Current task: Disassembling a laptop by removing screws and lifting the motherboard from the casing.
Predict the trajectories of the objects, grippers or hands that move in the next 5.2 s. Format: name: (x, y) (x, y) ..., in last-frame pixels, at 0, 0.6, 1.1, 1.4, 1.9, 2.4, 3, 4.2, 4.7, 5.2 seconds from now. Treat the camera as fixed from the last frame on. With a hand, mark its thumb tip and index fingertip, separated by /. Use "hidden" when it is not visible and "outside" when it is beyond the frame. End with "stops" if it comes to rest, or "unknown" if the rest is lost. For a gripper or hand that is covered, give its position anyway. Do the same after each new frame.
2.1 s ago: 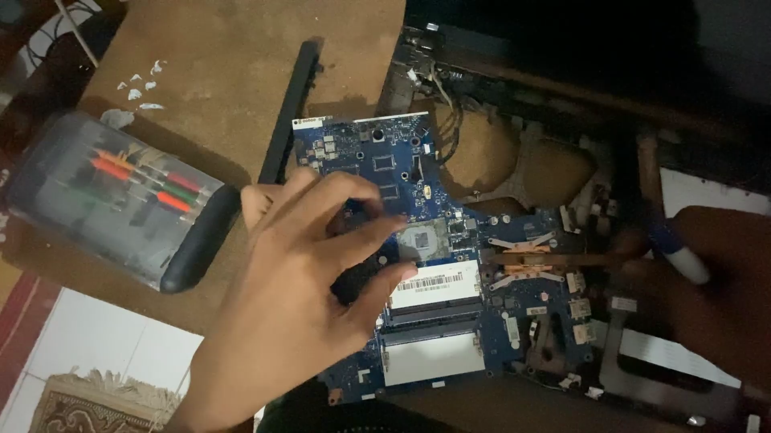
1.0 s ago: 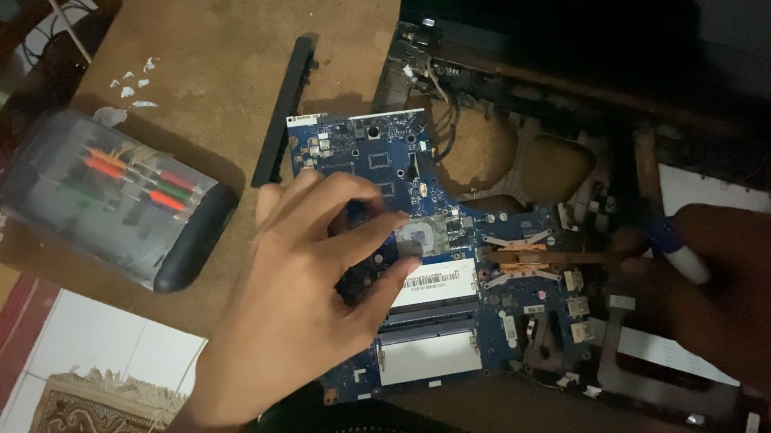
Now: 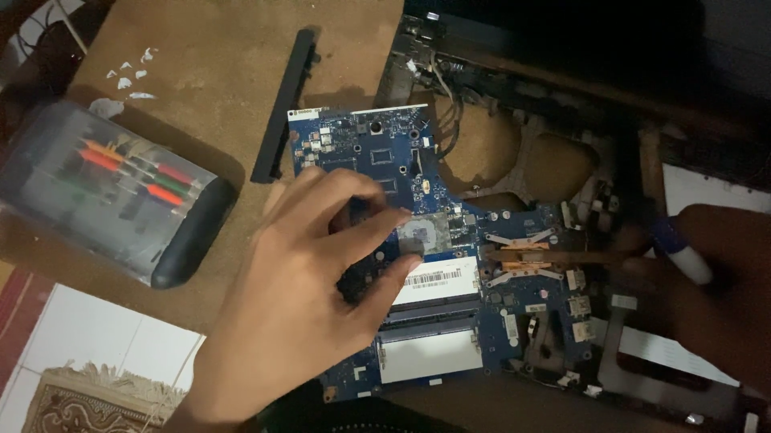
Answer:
copper heatsink with heat pipe: (596, 256) (597, 256) (598, 256) (598, 256) (599, 257) (611, 256) (510, 217) (503, 225) stops
blue and white screwdriver: (681, 251) (680, 251) (680, 251) (680, 251) (682, 254) (695, 243) (579, 219) (568, 226) stops
left hand: (412, 261)/(402, 225) (414, 265)/(405, 227) (414, 258)/(399, 230) (410, 259)/(404, 228) (409, 271)/(403, 216) (385, 316)/(369, 201) (363, 296)/(354, 198) (376, 277)/(373, 216) (380, 273)/(376, 216) (381, 274)/(376, 221)
right hand: (636, 257)/(630, 253) (643, 261)/(629, 257) (640, 259)/(629, 254) (636, 264)/(631, 265) (632, 265)/(624, 251) (643, 248)/(630, 251) (548, 227)/(536, 201) (537, 227)/(520, 222) (531, 233)/(518, 221) (525, 231)/(518, 221)

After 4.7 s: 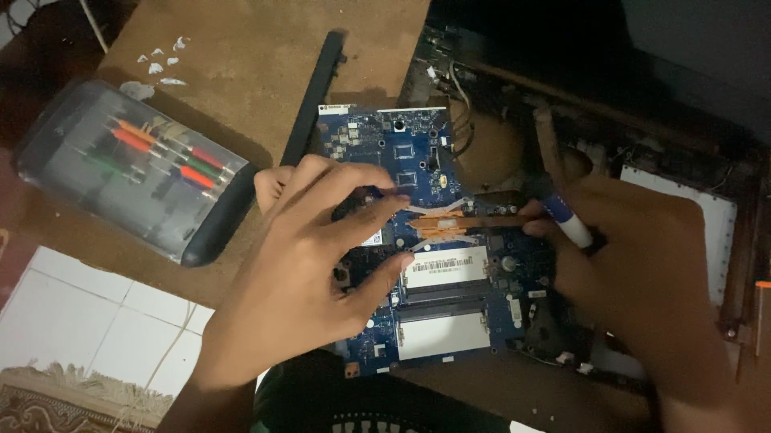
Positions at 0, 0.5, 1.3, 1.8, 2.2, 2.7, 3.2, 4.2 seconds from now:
copper heatsink with heat pipe: (510, 221) (507, 223) (506, 224) (506, 224) (505, 225) (508, 225) (462, 224) (462, 245)
blue and white screwdriver: (567, 221) (566, 222) (566, 227) (568, 232) (567, 235) (571, 237) (502, 287) (517, 303)
right hand: (536, 229)/(525, 218) (531, 227)/(525, 218) (535, 228)/(535, 224) (533, 229)/(531, 223) (530, 230)/(555, 250) (531, 232)/(539, 224) (491, 299)/(467, 225) (531, 306)/(471, 213)

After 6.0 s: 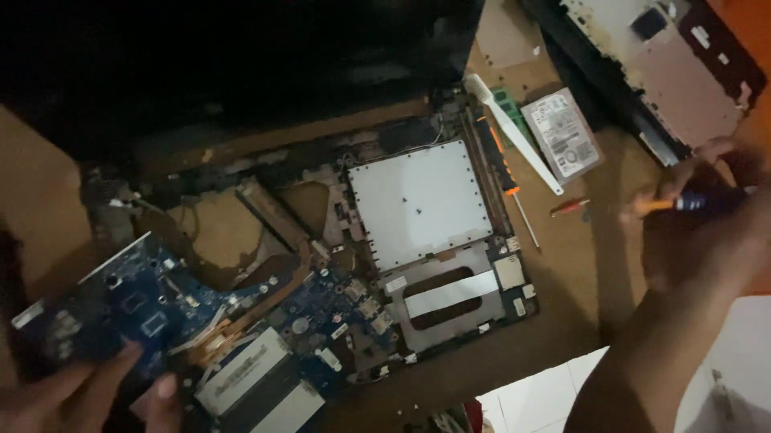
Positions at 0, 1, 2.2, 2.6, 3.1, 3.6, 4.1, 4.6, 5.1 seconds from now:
blue and white screwdriver: (711, 201) (553, 50) (560, 53) (560, 53) (462, 190) (456, 197) (604, 70) (567, 54) (565, 42)
left hand: (109, 390)/(101, 338) (158, 381)/(124, 361) unknown
right hand: outside/(703, 149) (524, 87)/(530, 82) (526, 84)/(541, 91) (524, 86)/(530, 82) (437, 214)/(440, 206) (433, 224)/(442, 205) (544, 106)/(543, 107) (527, 91)/(543, 89) (524, 75)/(530, 76)

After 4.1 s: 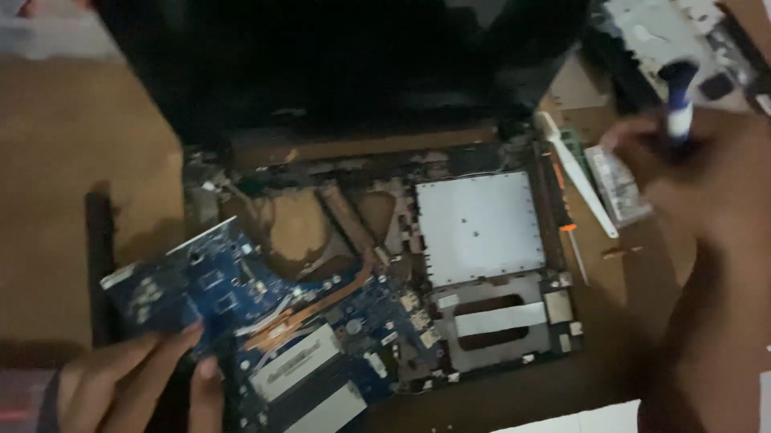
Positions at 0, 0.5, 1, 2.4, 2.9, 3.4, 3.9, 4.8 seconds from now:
blue and white screwdriver: (679, 118) (638, 99) (638, 88) (586, 85) (644, 86) (498, 173) (494, 197) (402, 327)
left hand: (210, 357)/(190, 333) (181, 360)/(180, 336) (183, 366)/(187, 340) (212, 351)/(207, 324) (234, 358)/(224, 318) (214, 330)/(198, 289) (221, 327)/(209, 287) (320, 425)/(312, 411)
right hand: (612, 145)/(611, 145) (591, 129)/(607, 129) (592, 113)/(597, 115) (564, 114)/(573, 116) (595, 119)/(598, 116) (475, 203)/(475, 210) (456, 221)/(451, 211) (323, 398)/(323, 403)

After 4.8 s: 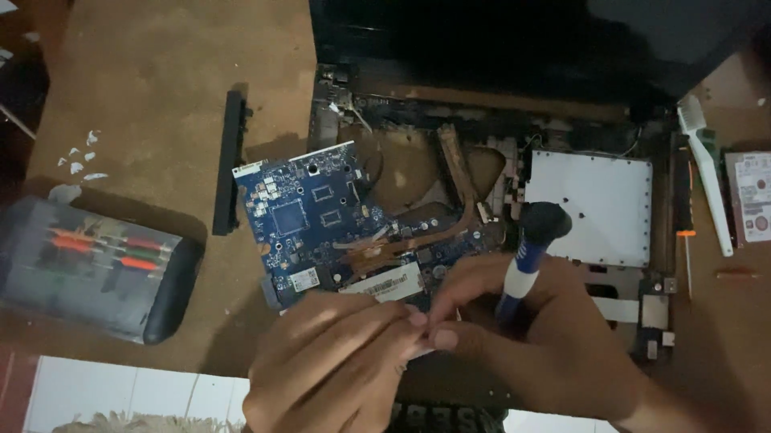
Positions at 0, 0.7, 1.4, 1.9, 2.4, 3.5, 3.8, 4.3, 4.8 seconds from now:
blue and white screwdriver: (522, 274) (595, 233) (575, 277) (572, 299) (559, 271) (463, 226) (457, 220) (446, 222) (412, 212)
small black screw: (428, 325) (404, 306) (406, 316) (398, 310) (392, 303) hidden hidden hidden hidden
left hand: (434, 338)/(428, 324) (400, 312)/(398, 298) (401, 314)/(400, 306) (392, 310)/(391, 300) (382, 309)/(388, 303) (376, 279)/(358, 246) (362, 264)/(354, 242) (369, 258)/(360, 240) (369, 262)/(357, 241)
right hand: (429, 320)/(424, 326) (580, 246)/(504, 279) (540, 281)/(472, 309) (514, 330)/(451, 309) (494, 284)/(447, 301) (410, 235)/(389, 236) (411, 228)/(384, 233) (406, 233)/(381, 239) (355, 240)/(378, 219)

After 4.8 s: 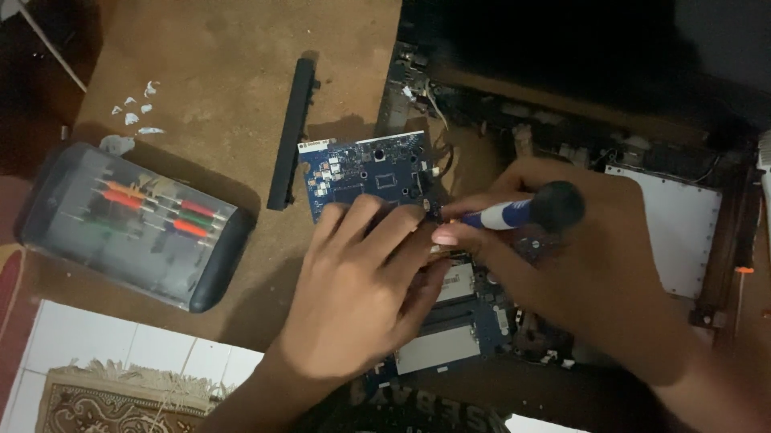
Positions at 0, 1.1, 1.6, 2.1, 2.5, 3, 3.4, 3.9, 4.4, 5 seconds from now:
blue and white screwdriver: (504, 215) hidden hidden (541, 241) (526, 240) (510, 236) (542, 252) (523, 242) (511, 235) (500, 238)
left hand: (442, 260)/(432, 236) (502, 236)/(531, 197) (515, 246)/(509, 224) (473, 222)/(511, 200) (476, 243)/(475, 208) (450, 241)/(467, 222) (410, 256)/(423, 214) (401, 271)/(428, 211) (419, 263)/(440, 192) (413, 264)/(428, 162)

